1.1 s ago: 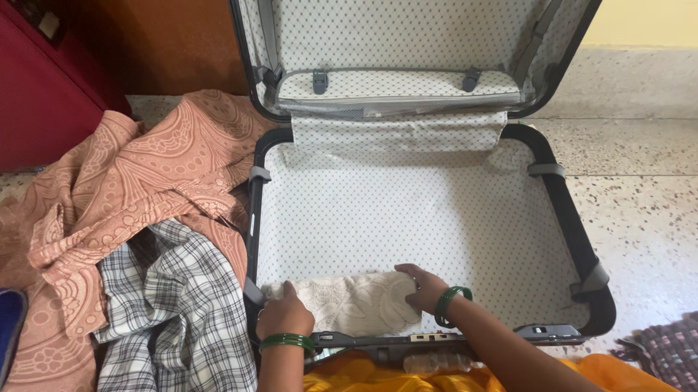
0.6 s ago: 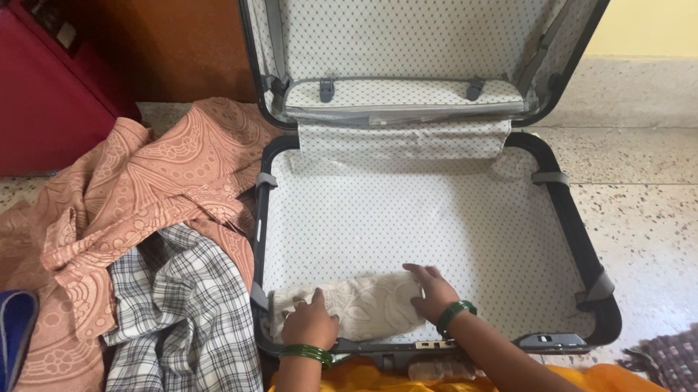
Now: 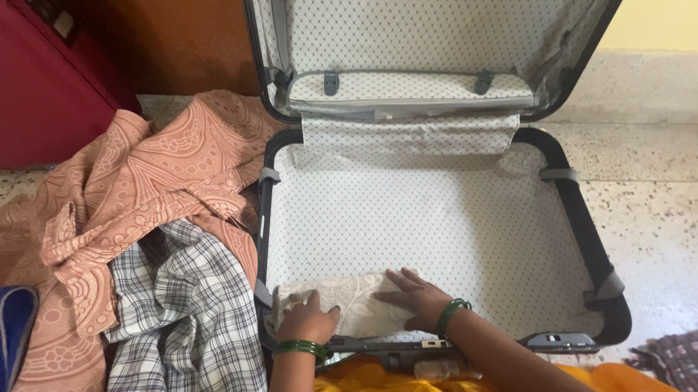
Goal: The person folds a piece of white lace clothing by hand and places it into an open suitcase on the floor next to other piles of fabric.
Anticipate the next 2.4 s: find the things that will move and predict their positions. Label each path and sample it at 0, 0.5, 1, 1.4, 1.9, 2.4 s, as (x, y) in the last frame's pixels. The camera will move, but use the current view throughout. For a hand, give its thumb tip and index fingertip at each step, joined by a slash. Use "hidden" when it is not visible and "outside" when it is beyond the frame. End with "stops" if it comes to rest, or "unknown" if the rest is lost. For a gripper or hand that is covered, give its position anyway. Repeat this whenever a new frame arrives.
left hand: (336, 309)/(312, 290) (327, 310)/(304, 286) (327, 320)/(302, 294) (319, 327)/(298, 289) (322, 327)/(300, 287) (323, 317)/(298, 288)
right hand: (408, 330)/(372, 294) (396, 316)/(375, 296) (396, 315)/(383, 308) (407, 315)/(394, 308) (411, 309)/(394, 300) (403, 331)/(383, 290)

